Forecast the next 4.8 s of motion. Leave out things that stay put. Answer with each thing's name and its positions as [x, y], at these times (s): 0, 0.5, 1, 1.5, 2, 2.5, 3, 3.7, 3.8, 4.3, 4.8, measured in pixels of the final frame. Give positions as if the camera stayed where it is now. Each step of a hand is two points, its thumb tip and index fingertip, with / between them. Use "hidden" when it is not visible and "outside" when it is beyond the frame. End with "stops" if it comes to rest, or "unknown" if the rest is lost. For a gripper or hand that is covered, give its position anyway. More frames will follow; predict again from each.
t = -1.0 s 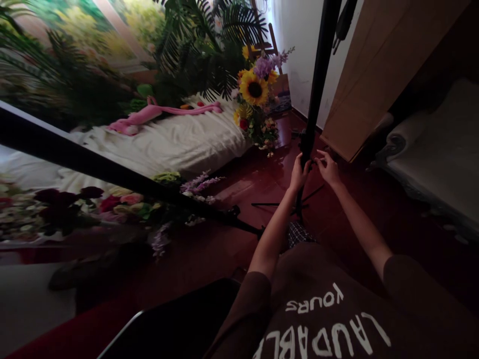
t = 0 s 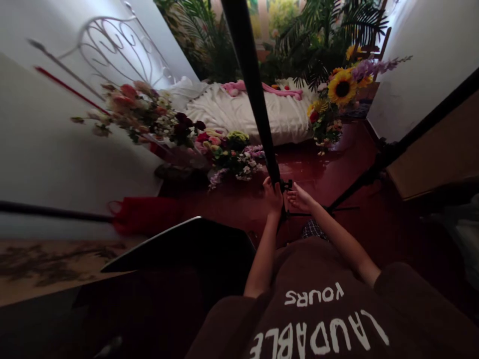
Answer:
black light stand: [271, 158] [266, 159] [266, 161] [261, 162] [255, 133] [259, 136] [264, 140] stops
right hand: [294, 183]/[290, 193] [287, 180]/[295, 183] [285, 188]/[292, 186] [269, 179]/[270, 174] [260, 152]/[259, 144] [287, 180]/[283, 177] [289, 189]/[288, 180] [301, 185]/[299, 190] [314, 189]/[311, 191] [395, 184]/[378, 187] [383, 178]/[381, 178]

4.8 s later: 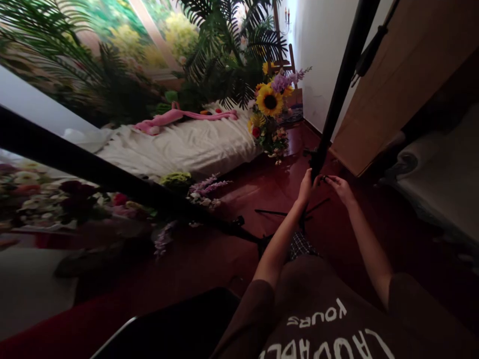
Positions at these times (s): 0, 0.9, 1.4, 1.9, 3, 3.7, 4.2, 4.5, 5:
black light stand: [319, 157] [319, 157] [319, 156] [325, 139] [325, 135] [326, 135] [326, 137] [330, 138] [330, 138]
left hand: [320, 176]/[316, 170] [319, 176]/[316, 170] [318, 177]/[315, 170] [320, 176]/[316, 169] [318, 176]/[316, 170] [319, 176]/[317, 170] [311, 185]/[310, 180] [243, 230]/[250, 229] [224, 226]/[226, 221]

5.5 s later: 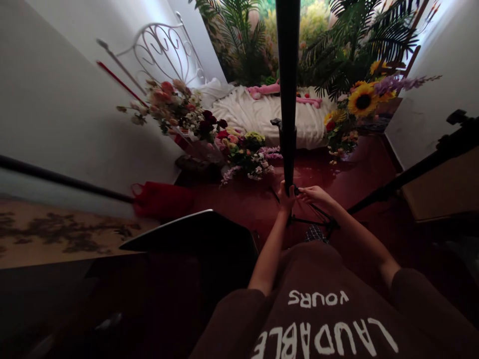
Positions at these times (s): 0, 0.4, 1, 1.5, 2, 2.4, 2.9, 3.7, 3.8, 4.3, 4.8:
black light stand: [288, 140] [288, 143] [286, 160] [287, 171] [288, 175] [287, 173] [286, 173] [301, 157] stops
right hand: [299, 189]/[297, 194] [280, 171]/[303, 137] [278, 171]/[290, 152] [292, 189]/[294, 171] [302, 203]/[296, 192] [301, 192]/[300, 182] [300, 185]/[303, 182] [394, 200]/[382, 206] [407, 196]/[392, 204] [401, 193]/[394, 198] [398, 200]/[403, 201]

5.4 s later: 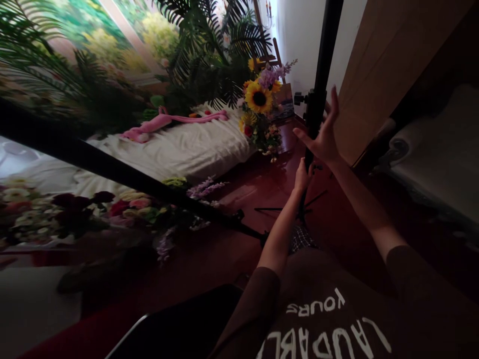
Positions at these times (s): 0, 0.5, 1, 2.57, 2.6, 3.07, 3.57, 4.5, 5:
black light stand: [314, 125] [315, 122] [313, 138] [310, 147] stops
black light stand: [180, 200] [180, 200] [180, 200] [180, 200] [180, 200] [178, 207] [179, 215] [173, 217] [129, 196]
left hand: [313, 164]/[310, 158] [314, 164]/[310, 159] [313, 165]/[309, 158] [256, 216]/[257, 214] [251, 220]/[252, 219] [226, 223]/[224, 217] [226, 221]/[226, 216] [226, 219]/[220, 214] [220, 209]/[216, 208]
right hand: [299, 131]/[318, 99] [306, 132]/[300, 108] [302, 160]/[296, 145] [305, 177]/[308, 177] [304, 178]/[306, 179] [249, 207]/[246, 220] [239, 212]/[238, 213] [193, 229]/[210, 225] [109, 201]/[148, 203]

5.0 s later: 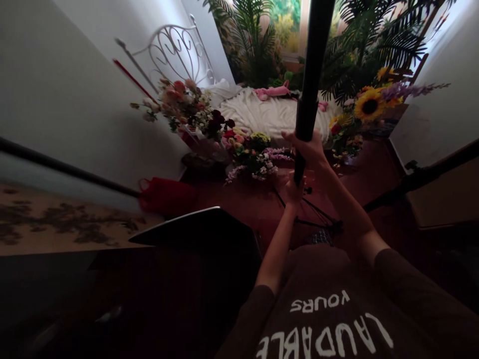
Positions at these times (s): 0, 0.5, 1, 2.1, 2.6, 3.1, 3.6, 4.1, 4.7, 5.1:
black light stand: [418, 177] [418, 177] [418, 177] [418, 177] [418, 177] [416, 178] [420, 177] [424, 174] [462, 151] [453, 155]
left hand: [303, 178]/[298, 175] [302, 178]/[297, 177] [302, 177]/[297, 175] [302, 187]/[297, 181] [324, 205]/[314, 199] [406, 195]/[399, 190] [403, 195]/[399, 191] [399, 195]/[398, 189] stops
right hand: [284, 131]/[289, 144] [309, 189]/[305, 181] [308, 199]/[309, 190] [315, 189]/[311, 200] [390, 206]/[383, 211] [407, 201]/[401, 201] [415, 196]/[409, 197] [396, 185]/[399, 182] [452, 161]/[448, 156] [406, 207]/[408, 200]

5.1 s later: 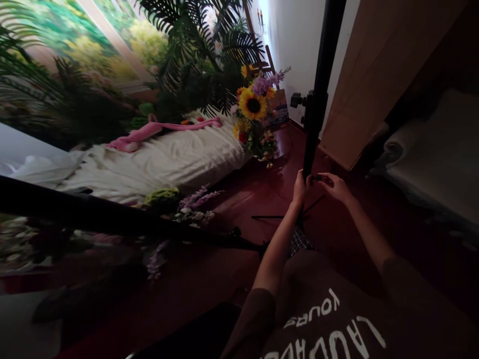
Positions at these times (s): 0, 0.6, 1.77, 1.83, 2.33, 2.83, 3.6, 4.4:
black light stand: [138, 222] [138, 222] [128, 210] [131, 210] [136, 206] [133, 215] [170, 233] [177, 238]
left hand: [310, 175]/[307, 171] [310, 175]/[307, 170] [211, 234]/[217, 231] [212, 233]/[217, 231] [216, 230]/[218, 228] [218, 230]/[219, 230] [219, 228]/[214, 225] [219, 228]/[219, 228]
right hand: [319, 183]/[318, 174] [317, 177]/[324, 181] [234, 228]/[235, 232] [233, 229]/[234, 232] [234, 234]/[233, 233] [225, 238]/[213, 227] [181, 244]/[179, 219] [235, 229]/[231, 222]

